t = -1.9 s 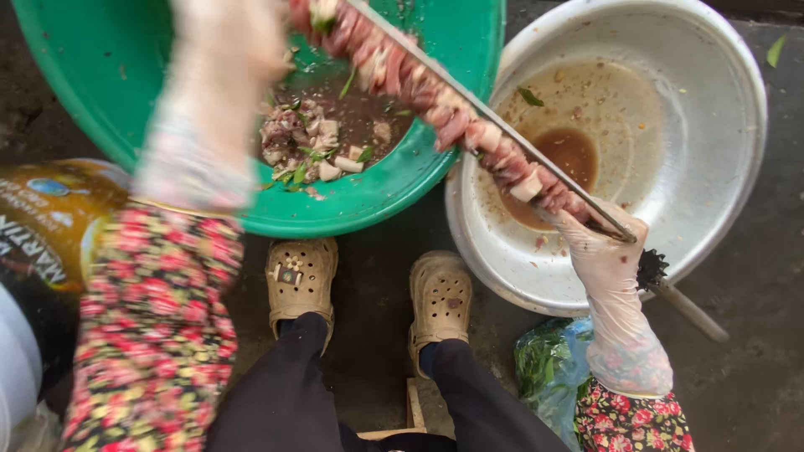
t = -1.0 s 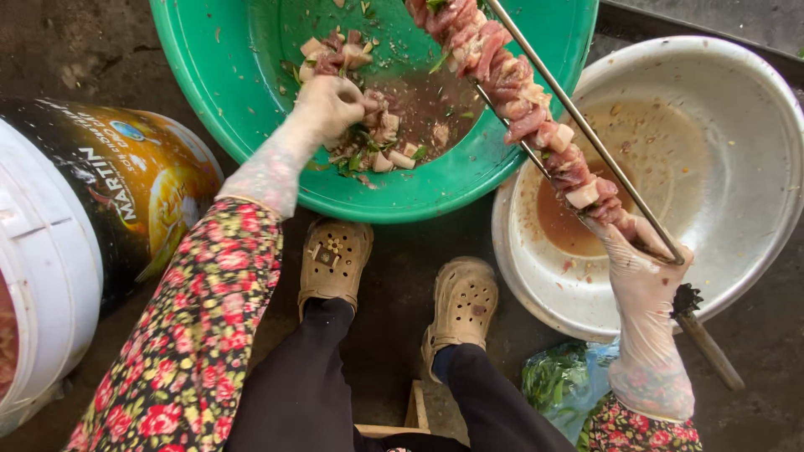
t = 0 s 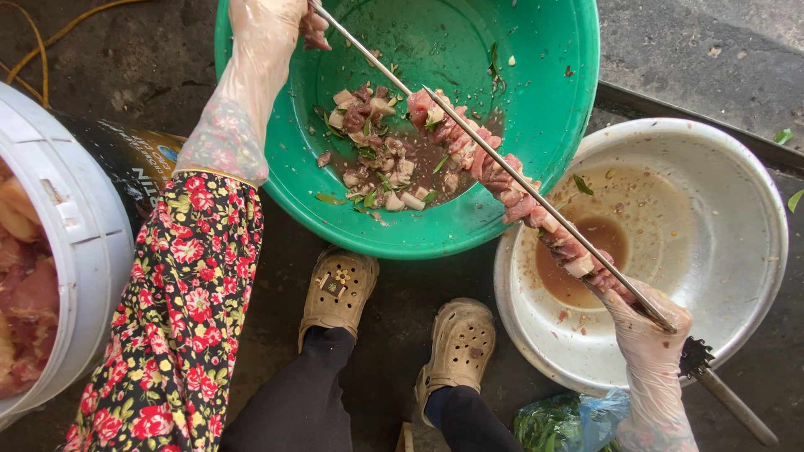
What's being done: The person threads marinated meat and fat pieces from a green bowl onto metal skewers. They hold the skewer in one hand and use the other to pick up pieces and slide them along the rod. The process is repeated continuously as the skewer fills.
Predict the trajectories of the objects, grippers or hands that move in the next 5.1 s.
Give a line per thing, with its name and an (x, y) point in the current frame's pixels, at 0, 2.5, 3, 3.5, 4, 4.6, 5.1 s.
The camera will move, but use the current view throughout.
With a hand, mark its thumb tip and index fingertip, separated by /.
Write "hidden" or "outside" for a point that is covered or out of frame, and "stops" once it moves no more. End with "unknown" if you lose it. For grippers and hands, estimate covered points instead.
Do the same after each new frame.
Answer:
pronged metal skewer loaded with meat: (528, 201) (523, 203) (520, 208) (523, 212) (554, 198) (558, 201) (532, 200)
small dark pink meat piece: (314, 28) (316, 8) (306, 10) (313, 15) hidden hidden hidden
pink meat chunk: hidden hidden hidden hidden hidden (414, 182) (311, 2)
left hand: outside/(319, 2) outside outside outside (426, 107)/(429, 111) (414, 174)/(420, 173) outside

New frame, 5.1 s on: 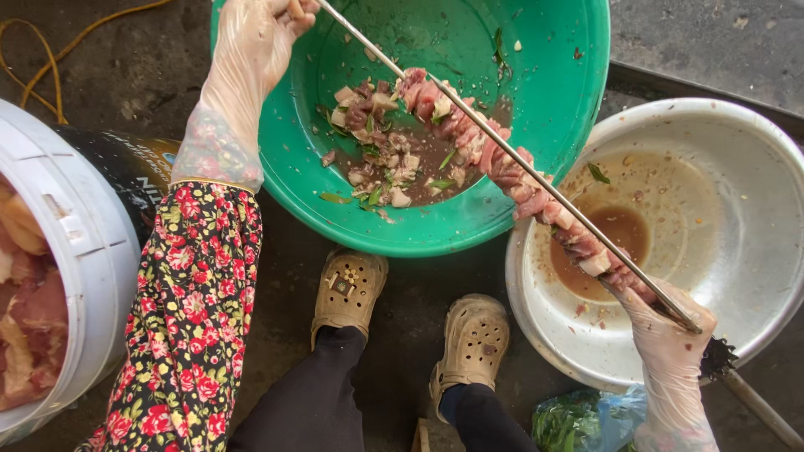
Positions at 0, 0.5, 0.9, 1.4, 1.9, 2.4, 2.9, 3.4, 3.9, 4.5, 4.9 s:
pronged metal skewer loaded with meat: (538, 198) (534, 200) (529, 184) (525, 186) (527, 178) (537, 148) (540, 129) (467, 88) (367, 68) (364, 149) (364, 149)
pink meat chunk: (301, 10) (364, 34) (416, 53) (411, 53) (402, 43) hidden hidden hidden hidden hidden hidden
right hand: (619, 284)/(631, 276) (613, 286)/(626, 276) (594, 278)/(606, 271) (587, 273)/(602, 265) (579, 261)/(588, 252) (579, 235)/(588, 232) (573, 214)/(585, 210) (541, 171)/(536, 166) (457, 166)/(479, 146) (443, 120)/(448, 118) (454, 133)/(460, 127)

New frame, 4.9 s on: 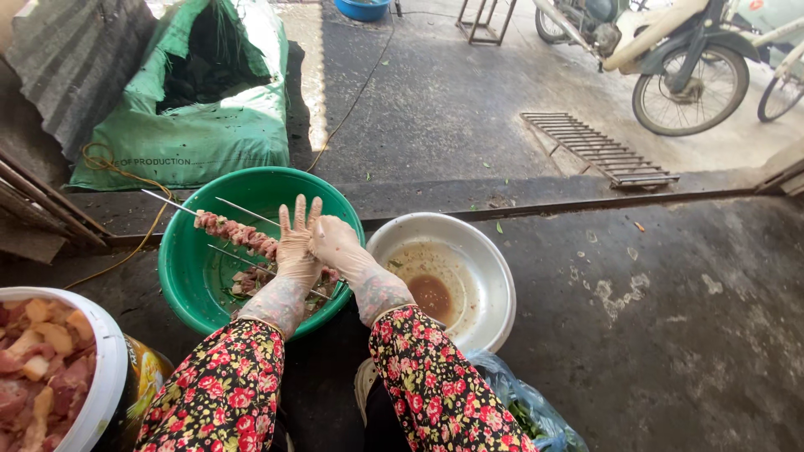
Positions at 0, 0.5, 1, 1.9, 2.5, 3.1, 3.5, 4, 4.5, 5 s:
pronged metal skewer loaded with meat: (266, 246) (266, 246) (266, 246) (288, 214) (287, 214) (280, 221) (270, 221) (268, 219) (279, 216) (333, 235)
meat piece with pale fat: hidden hidden hidden hidden hidden (260, 264) (203, 226) (173, 223) (153, 219) (142, 215)
left hand: (323, 240)/(323, 212) (306, 239)/(307, 217) (308, 266)/(310, 241) (251, 239)/(250, 232) (273, 266)/(271, 263) (263, 263)/(262, 262) (200, 228)/(206, 221) (173, 225)/(176, 219) (154, 226)/(155, 217) (148, 216)/(147, 211)
right hand: (312, 240)/(317, 239) (305, 241)/(310, 239) (310, 238)/(316, 243) (367, 255)/(363, 243) (359, 250)/(358, 244) (353, 257)/(353, 251) (354, 258)/(354, 251) (348, 259)/(350, 254) (362, 250)/(367, 243) (414, 263)/(415, 251)

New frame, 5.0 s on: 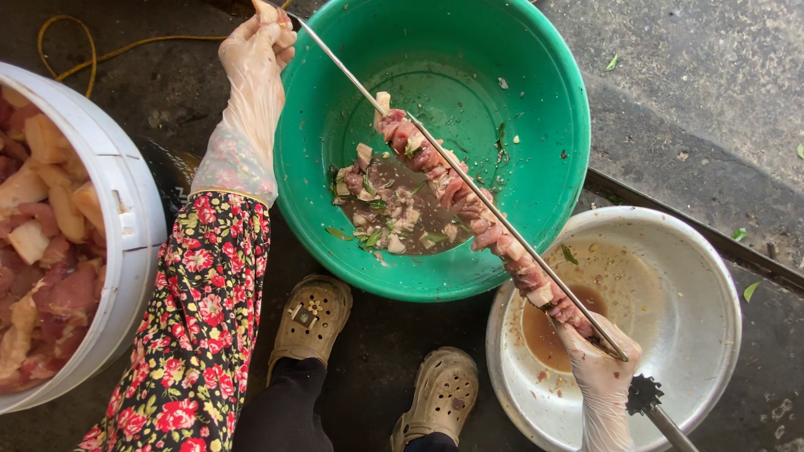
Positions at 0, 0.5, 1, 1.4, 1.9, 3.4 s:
pronged metal skewer loaded with meat: (500, 239) (494, 240) (467, 188) (446, 171) (437, 172) (446, 171)
meat piece with pale fat: (270, 18) (293, 22) (367, 57) hidden hidden hidden
left hand: (278, 24)/(279, 13) (298, 30)/(303, 21) (345, 86)/(352, 56) (335, 118)/(345, 107) (352, 170)/(350, 166) (353, 115)/(350, 118)
right hand: (563, 322)/(574, 307) (563, 326)/(573, 311) (522, 272)/(533, 264) (490, 252)/(506, 243) (479, 249)/(489, 249) (485, 241)/(492, 238)

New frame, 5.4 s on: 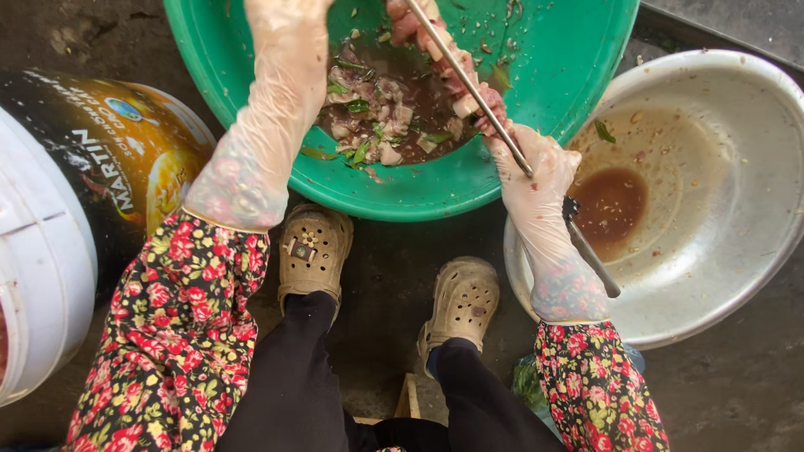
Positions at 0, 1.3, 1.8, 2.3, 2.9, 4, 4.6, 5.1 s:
pronged metal skewer loaded with meat: (440, 50) (418, 18) (423, 30) (440, 39) (447, 40) (452, 34) (442, 17) (439, 9)
fatty pink meat strip: hidden hidden hidden hidden hidden (362, 88) outside outside

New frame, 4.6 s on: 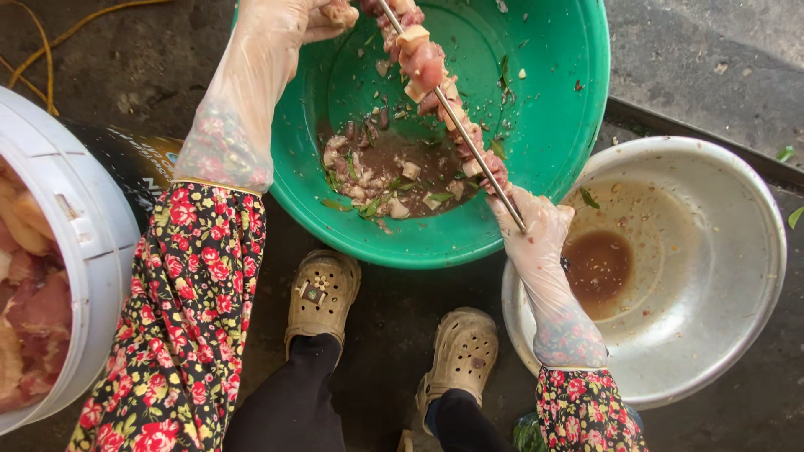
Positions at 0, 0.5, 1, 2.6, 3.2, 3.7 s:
pronged metal skewer loaded with meat: (446, 107) (443, 101) (441, 101) (435, 109) (438, 110) (454, 131)
large pink meat chunk: (425, 65) (426, 68) (426, 72) (401, 67) (411, 80) hidden
fatty pink meat strip: (339, 15) outside outside (359, 23) hidden hidden

